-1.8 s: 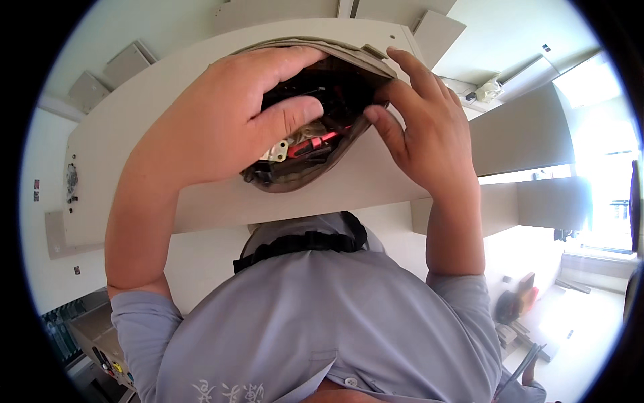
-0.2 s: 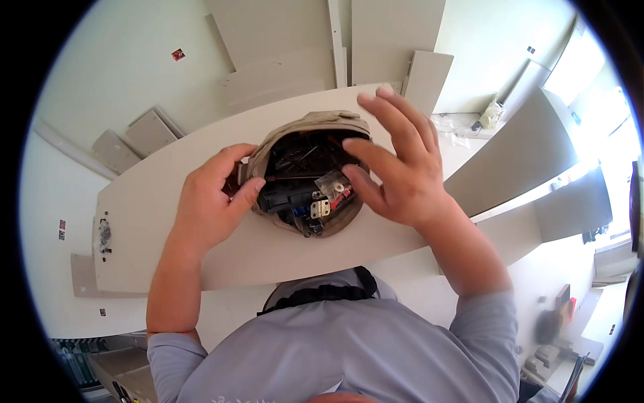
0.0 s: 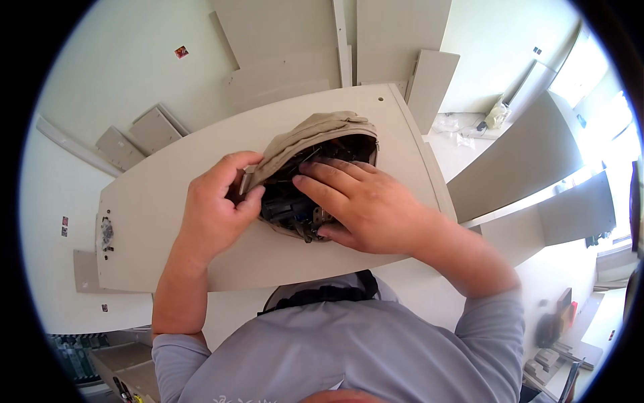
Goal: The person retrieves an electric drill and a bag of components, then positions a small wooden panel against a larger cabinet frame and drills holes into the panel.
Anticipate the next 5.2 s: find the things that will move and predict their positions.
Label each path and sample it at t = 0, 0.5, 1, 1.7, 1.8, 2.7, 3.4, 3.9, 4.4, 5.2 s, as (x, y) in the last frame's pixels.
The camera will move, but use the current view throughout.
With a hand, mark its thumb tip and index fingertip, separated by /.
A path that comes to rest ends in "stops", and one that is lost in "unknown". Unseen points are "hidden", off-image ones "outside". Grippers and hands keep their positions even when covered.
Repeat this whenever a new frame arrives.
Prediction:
black utility knife: (288, 209) (287, 217) (301, 229) (302, 223) (303, 224) (312, 221) (313, 219) (313, 216) (306, 220) hidden
left hand: (256, 188)/(255, 160) (254, 182)/(250, 155) (253, 182)/(249, 153) (257, 185)/(250, 154) (258, 188)/(251, 155) (246, 181)/(243, 157) (238, 180)/(236, 155) (222, 205)/(208, 156) unknown
right hand: (325, 225)/(306, 185) (330, 237)/(310, 203) (340, 236)/(321, 207) (337, 234)/(332, 201) (339, 235)/(333, 202) (340, 234)/(344, 199) (341, 233)/(339, 195) (337, 232)/(336, 193) (336, 236)/(335, 196) (338, 233)/(332, 198)

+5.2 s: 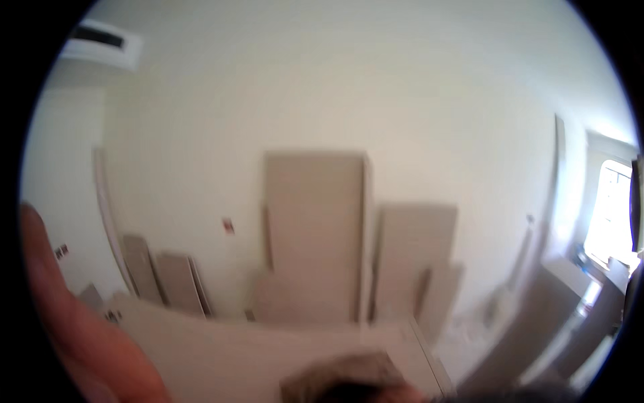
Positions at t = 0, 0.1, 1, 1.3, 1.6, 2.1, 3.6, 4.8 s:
khaki fabric tool pouch: (342, 381) (332, 379) (341, 387) (349, 387) (352, 386) (349, 384) (354, 387) (355, 388)
black utility knife: hidden hidden outside outside outside outside (373, 375) outside
left hand: (138, 293)/(122, 231) (172, 290)/(154, 233) (323, 402)/(303, 352) (313, 399)/(308, 369) (317, 395)/(316, 368) (305, 393)/(312, 371) (322, 397)/(312, 374) (317, 399)/(310, 379)
right hand: outside outside/(359, 402) outside outside outside outside (376, 396)/(384, 378) outside/(375, 402)

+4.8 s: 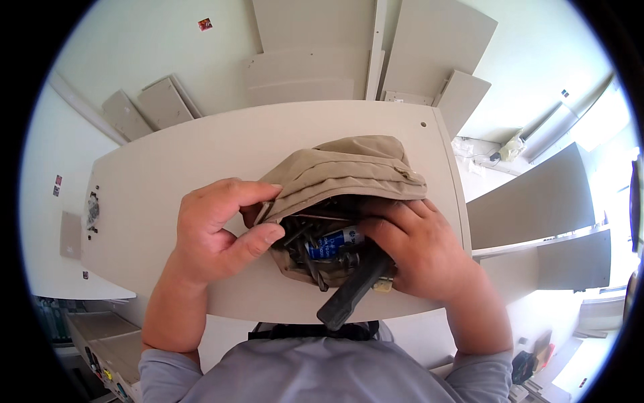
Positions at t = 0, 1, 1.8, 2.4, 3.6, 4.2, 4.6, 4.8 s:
khaki fabric tool pouch: (342, 207) (341, 211) (338, 209) (337, 209) (339, 203) (333, 196) stops
left hand: (280, 227)/(270, 190) (286, 227)/(274, 183) (283, 217)/(272, 181) (276, 201)/(279, 172) (274, 195)/(275, 174) (274, 186)/(273, 169) (274, 194)/(269, 172) (272, 194)/(266, 172)
right hand: (391, 257)/(368, 236) (372, 252)/(359, 190) (373, 261)/(355, 240) (367, 248)/(363, 191) (336, 194)/(343, 153) (349, 236)/(339, 193) (333, 280)/(323, 255) (334, 280)/(326, 256)

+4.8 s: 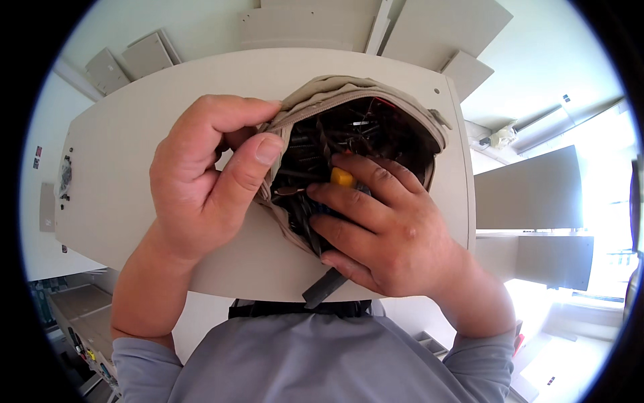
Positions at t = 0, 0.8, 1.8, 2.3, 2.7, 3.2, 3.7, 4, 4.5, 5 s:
khaki fabric tool pouch: (352, 151) (358, 151) (357, 160) (345, 163) (352, 170) (359, 168) stops
short dark drill bit: hidden hidden hidden hidden (439, 174) (439, 250) (444, 247) (443, 250) (449, 251) (365, 304)
left hand: (274, 141)/(269, 113) (267, 149)/(264, 117) (274, 155)/(270, 122) (277, 152)/(275, 122) (275, 153)/(267, 123) (277, 161)/(268, 122) (270, 167)/(260, 123) (269, 166)/(260, 122) (276, 162)/(269, 123) (276, 161)/(269, 119)
right hand: (335, 254)/(329, 224) (346, 258)/(336, 235) (430, 195)/(434, 184) (414, 184)/(413, 187) (453, 190)/(460, 193) (446, 251)/(456, 243) (437, 252)/(449, 243) (437, 253)/(448, 242) (441, 255)/(452, 247) (374, 313)/(368, 303)

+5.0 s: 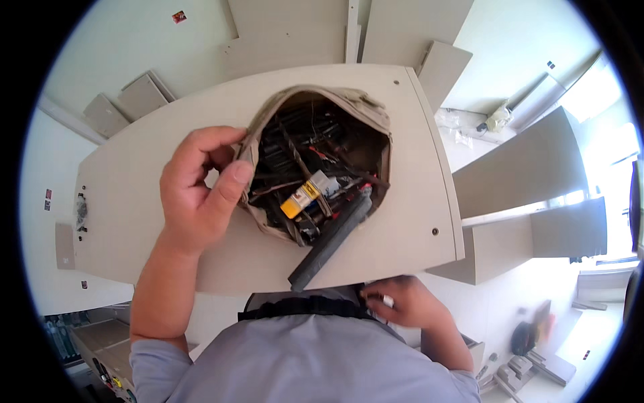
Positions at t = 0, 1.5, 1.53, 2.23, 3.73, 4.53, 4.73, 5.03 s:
khaki fabric tool pouch: (316, 161) (311, 164) (310, 164) (309, 159) (292, 156) (288, 158) stops
black utility knife: (330, 242) (330, 242) (330, 242) (320, 258) (341, 265) stops
left hand: (245, 166)/(237, 136) (235, 174)/(232, 141) (236, 176)/(232, 142) (256, 193)/(242, 149) (233, 179)/(225, 137) (216, 166)/(211, 128) stops
right hand: (374, 304)/(367, 295) (422, 250)/(428, 244) (421, 244)/(426, 237) (375, 234)/(351, 217) (337, 240)/(302, 201) (300, 148)/(302, 137) (309, 153)/(302, 143) (306, 145)/(307, 125)

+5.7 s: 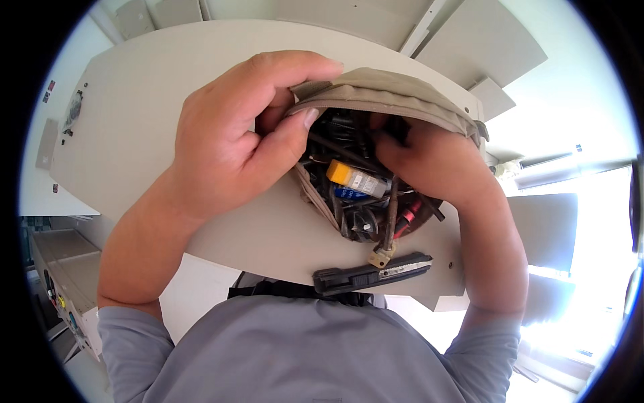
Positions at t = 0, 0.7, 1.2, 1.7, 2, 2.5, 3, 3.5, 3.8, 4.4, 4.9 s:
khaki fabric tool pouch: (377, 143) (380, 147) (386, 149) (385, 145) (385, 146) (387, 145) (384, 151) (386, 157) (380, 155) stops
long dark driver bit: hidden hidden hidden hidden hidden hidden hidden (468, 242) (460, 303) (342, 356) (187, 295)
left hand: (294, 115)/(321, 70) (299, 122)/(323, 73) (296, 131)/(322, 80) (295, 138)/(316, 84) (296, 137)/(323, 87) (299, 142)/(324, 92) (303, 129)/(328, 86) (302, 129)/(319, 83) (292, 132)/(295, 49) (327, 371)/(337, 349) (193, 306)/(196, 300)
right hand: (382, 138)/(382, 120) (408, 181)/(396, 122) (417, 200)/(413, 150) (396, 179)/(395, 137) (404, 178)/(407, 144) (423, 173)/(410, 138) (401, 175)/(381, 155) (450, 231)/(461, 223) (459, 309)/(482, 294) (338, 375)/(354, 367) (253, 327)/(249, 313)

